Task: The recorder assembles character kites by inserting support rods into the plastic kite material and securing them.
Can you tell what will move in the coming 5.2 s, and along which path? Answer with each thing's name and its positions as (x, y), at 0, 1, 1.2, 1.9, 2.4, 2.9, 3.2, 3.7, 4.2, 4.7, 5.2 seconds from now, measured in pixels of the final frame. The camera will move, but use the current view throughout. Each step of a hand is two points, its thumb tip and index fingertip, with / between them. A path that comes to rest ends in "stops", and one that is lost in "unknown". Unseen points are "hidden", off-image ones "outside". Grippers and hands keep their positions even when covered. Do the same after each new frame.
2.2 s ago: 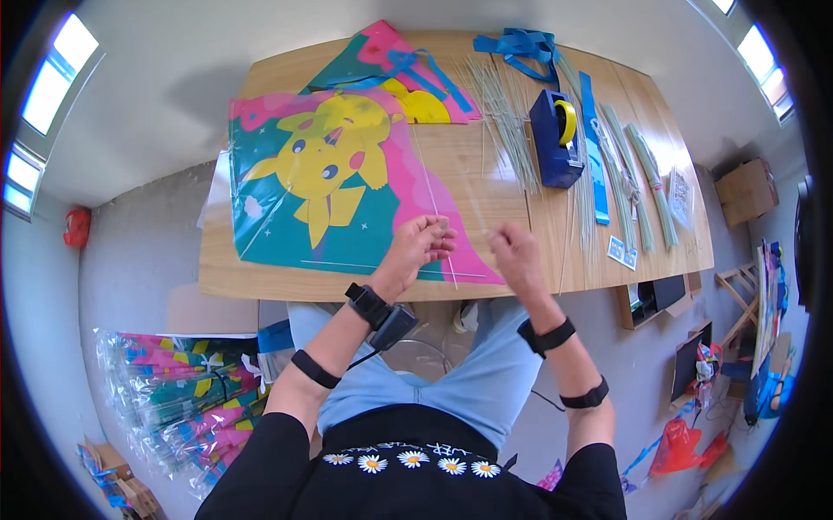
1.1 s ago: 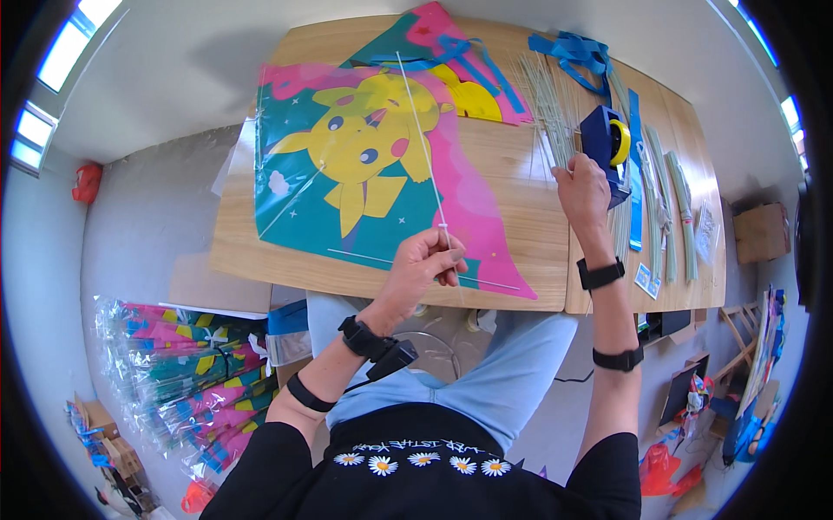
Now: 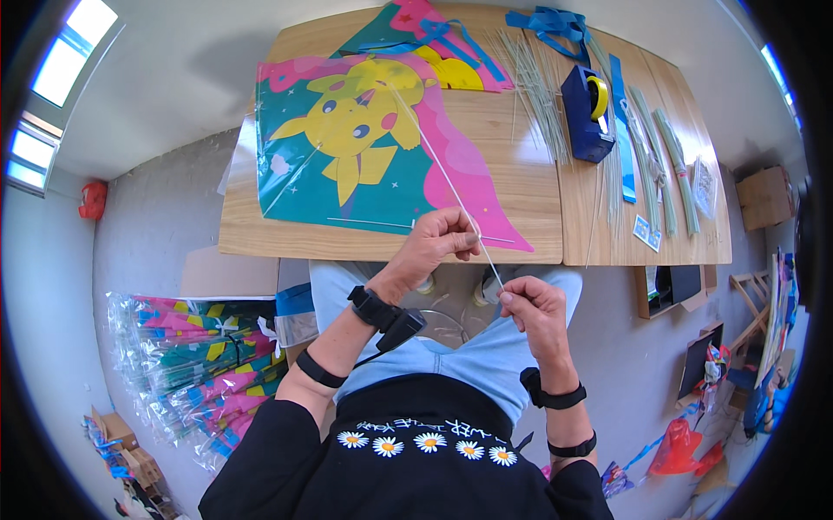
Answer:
thin white rod with connector: (454, 191) (468, 203) (459, 206) (454, 200) (455, 202) (446, 209) (451, 210) (470, 212) (484, 219) (582, 240) (602, 261)
long strip of clear tape: hidden hidden hidden hidden hidden hidden hidden hidden (598, 139) (625, 245) (616, 263)
left hand: (477, 236)/(475, 239) (462, 195)/(463, 201) (455, 198)/(454, 206) (447, 195)/(448, 202) (445, 198)/(446, 204) (437, 194)/(438, 200) (442, 197)/(443, 204) (462, 204)/(461, 209) (478, 216)/(478, 221) (581, 224)/(580, 228) (599, 234)/(598, 237)
right hand: (504, 297)/(501, 296) (504, 319)/(501, 321) (498, 316)/(495, 320) (499, 308)/(500, 310) (502, 307)/(504, 306) (559, 268)/(570, 268) (587, 241)/(593, 244) (611, 147)/(618, 150) (603, 130)/(606, 137) (629, 363)/(625, 365) (607, 364)/(602, 366)

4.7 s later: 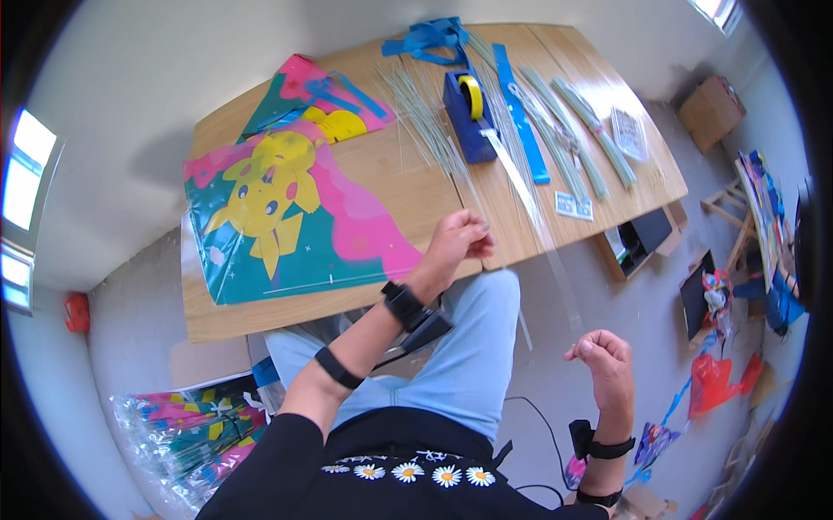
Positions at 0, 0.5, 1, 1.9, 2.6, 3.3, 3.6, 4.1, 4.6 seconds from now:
thin white rod with connector: (489, 240) (522, 251) (509, 247) (437, 170) (437, 170) (437, 170) (437, 170) hidden hidden
long strip of clear tape: (538, 227) (535, 249) (527, 238) (519, 237) (520, 259) (474, 271) (327, 291) (280, 307) (305, 300)
left hand: (484, 225)/(485, 229) (511, 227)/(511, 230) (501, 231)/(501, 233) (471, 149)/(469, 152) (488, 153)/(487, 156) (343, 177)/(343, 175) (187, 268)/(183, 264) (172, 316)/(167, 315) (199, 296)/(196, 295)
right hand: (583, 342)/(581, 346) (562, 350)/(559, 353) (560, 357)/(562, 357) (558, 360)/(561, 360) (552, 361)/(553, 360) (550, 349)/(552, 343) (508, 317)/(505, 307) (472, 262)/(469, 256) (477, 260)/(479, 258)

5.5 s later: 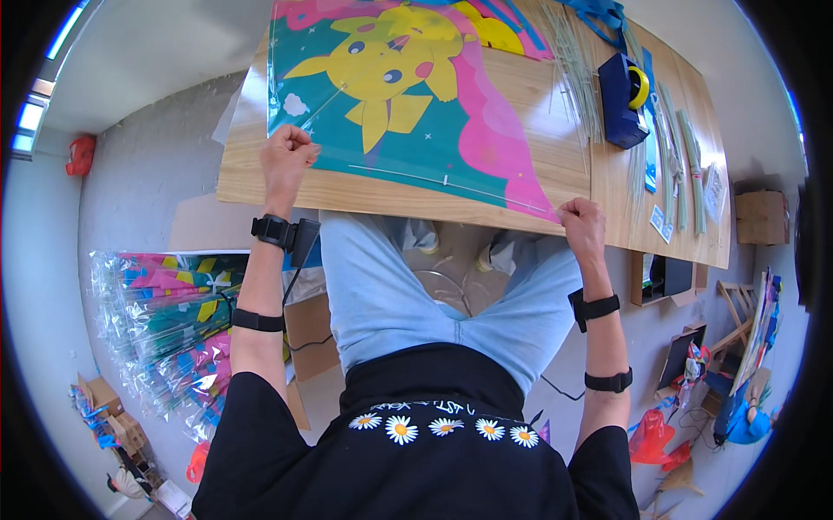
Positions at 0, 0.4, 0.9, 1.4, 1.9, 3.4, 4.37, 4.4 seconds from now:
left hand: (316, 145)/(308, 141) (331, 152)/(322, 148) (341, 158)/(329, 152) (329, 156)/(320, 151) (331, 157)/(321, 151) (334, 159)/(326, 153) stops

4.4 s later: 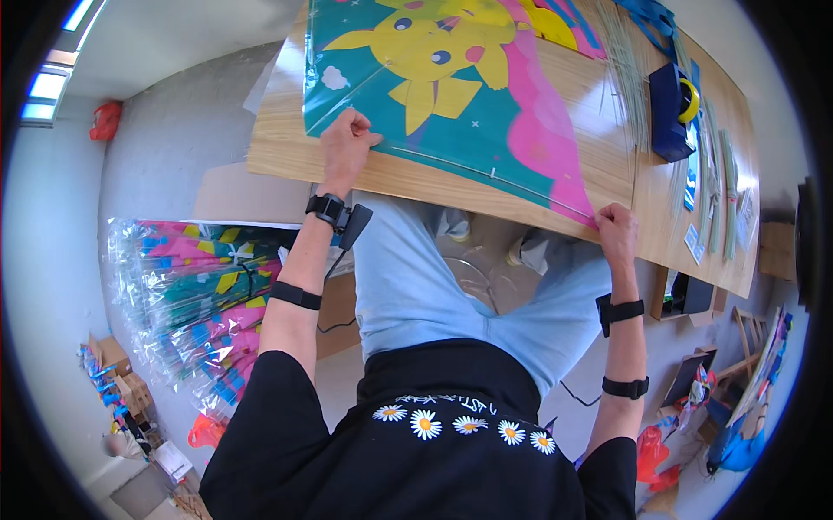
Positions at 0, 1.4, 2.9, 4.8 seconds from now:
left hand: (375, 137)/(363, 128) (376, 142)/(364, 130) (539, 197)/(541, 190) (584, 205)/(577, 193)

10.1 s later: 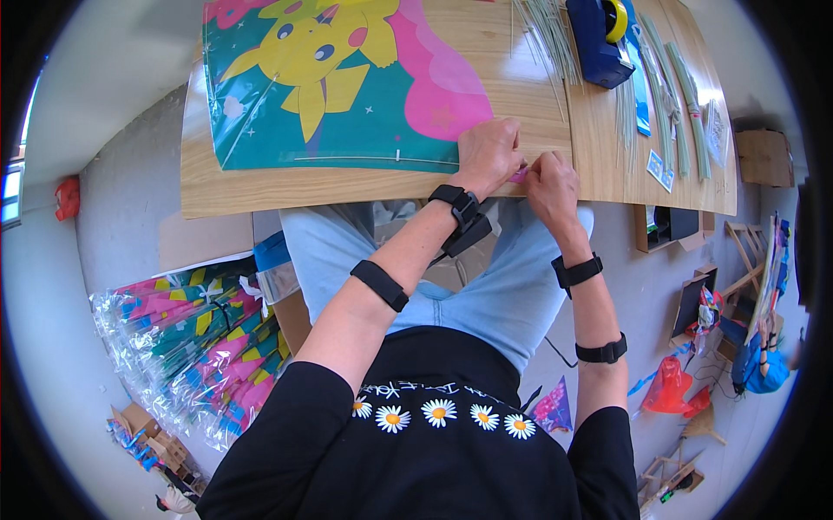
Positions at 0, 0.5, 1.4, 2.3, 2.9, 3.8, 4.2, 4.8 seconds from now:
left hand: (521, 157)/(510, 147) (519, 158)/(510, 150) (524, 167)/(523, 164) stops

